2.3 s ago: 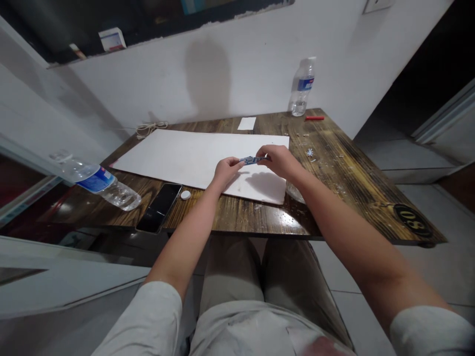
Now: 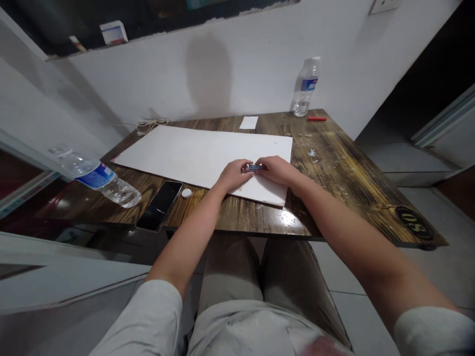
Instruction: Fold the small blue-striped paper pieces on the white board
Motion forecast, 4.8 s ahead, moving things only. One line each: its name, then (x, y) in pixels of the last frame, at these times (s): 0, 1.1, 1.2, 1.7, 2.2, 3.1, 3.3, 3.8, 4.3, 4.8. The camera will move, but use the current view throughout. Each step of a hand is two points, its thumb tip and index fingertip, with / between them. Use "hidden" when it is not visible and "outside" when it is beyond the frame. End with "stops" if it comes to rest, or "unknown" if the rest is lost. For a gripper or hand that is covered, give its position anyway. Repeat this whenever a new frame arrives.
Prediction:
left hand: (252, 174)/(254, 165) (252, 174)/(251, 169) (252, 174)/(252, 169) (251, 173)/(251, 168) (251, 173)/(249, 170) (248, 172)/(245, 173) stops
right hand: (258, 171)/(254, 168) (257, 173)/(254, 169) (257, 173)/(254, 169) (257, 173)/(255, 170) (259, 173)/(257, 169) (262, 178)/(264, 180) (261, 181)/(265, 182) (262, 193)/(266, 193) (258, 177)/(260, 177) (260, 177)/(260, 175)

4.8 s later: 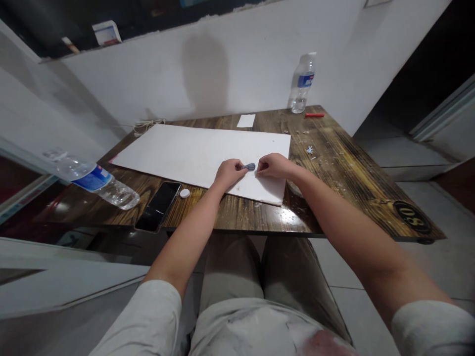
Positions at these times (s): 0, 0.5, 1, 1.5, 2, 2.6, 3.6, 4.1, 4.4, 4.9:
right hand: (258, 175)/(258, 173) (260, 176)/(259, 176) (258, 184)/(260, 184) (258, 194)/(264, 191) (258, 195)/(257, 195) (252, 182)/(257, 187) (257, 188)/(257, 189) (256, 186)/(260, 189) (255, 185)/(259, 189) (254, 184)/(258, 184)

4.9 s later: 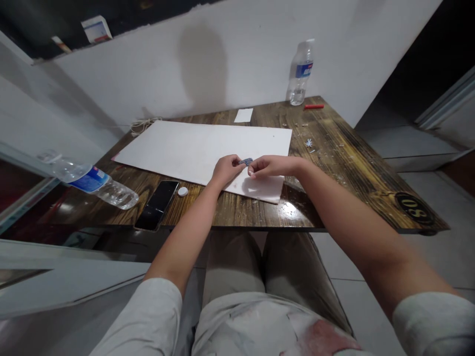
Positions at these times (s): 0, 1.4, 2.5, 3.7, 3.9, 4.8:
right hand: (250, 180)/(255, 181) (255, 170)/(250, 157) (263, 158)/(270, 158) (265, 152)/(268, 144) (262, 155)/(265, 146) (250, 179)/(249, 178)

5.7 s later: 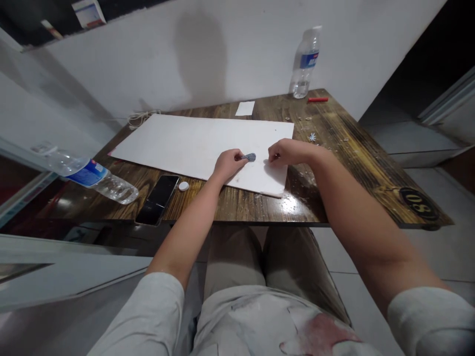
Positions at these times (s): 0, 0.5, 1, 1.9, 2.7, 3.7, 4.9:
left hand: (247, 160)/(244, 161) (249, 161)/(244, 162) (249, 161)/(244, 162) (249, 160)/(244, 161) (251, 160)/(245, 161) (253, 164)/(251, 162) (258, 164)/(254, 157)
right hand: (270, 167)/(270, 165) (271, 156)/(271, 156) (277, 145)/(277, 146) (273, 153)/(279, 157) (266, 154)/(268, 149) (259, 161)/(264, 156) (257, 160)/(259, 154)

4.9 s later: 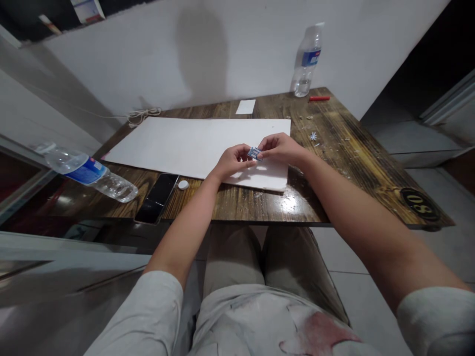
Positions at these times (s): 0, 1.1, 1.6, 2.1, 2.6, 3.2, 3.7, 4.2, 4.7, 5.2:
small blue-striped folded paper: (253, 153) (250, 150) (247, 149) (246, 150) (243, 149) (242, 148) (242, 149) (244, 150) (249, 154) (242, 148)
left hand: (257, 163)/(254, 156) (254, 153)/(256, 152) (251, 149)/(251, 154) (252, 149)/(251, 155) (248, 144)/(248, 151) (247, 143)/(247, 150) (248, 143)/(247, 151) (249, 146)/(247, 155) (254, 152)/(252, 157) (247, 145)/(248, 149)
right hand: (257, 159)/(259, 153) (252, 153)/(259, 155) (246, 154)/(256, 160) (245, 155)/(256, 162) (249, 147)/(250, 150) (249, 146)/(251, 151) (249, 147)/(251, 152) (248, 150)/(254, 155) (251, 140)/(254, 152) (249, 143)/(255, 148)

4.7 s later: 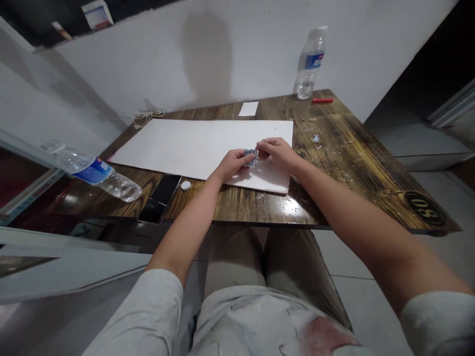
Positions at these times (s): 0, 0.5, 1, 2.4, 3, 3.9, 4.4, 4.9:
small blue-striped folded paper: (251, 156) (245, 150) (245, 151) (243, 151) (244, 151) (246, 153) stops
left hand: (256, 154)/(254, 159) (249, 147)/(250, 151) (250, 147)/(249, 154) (247, 145)/(246, 153) (249, 148)/(248, 153) (252, 150)/(252, 155) (256, 155)/(252, 160) (255, 156)/(252, 159)
right hand: (253, 142)/(256, 154) (251, 145)/(257, 150) (251, 150)/(254, 152) (251, 143)/(252, 151) (248, 151)/(252, 152) (250, 155)/(255, 154) (248, 154)/(256, 153) (249, 150)/(256, 152)

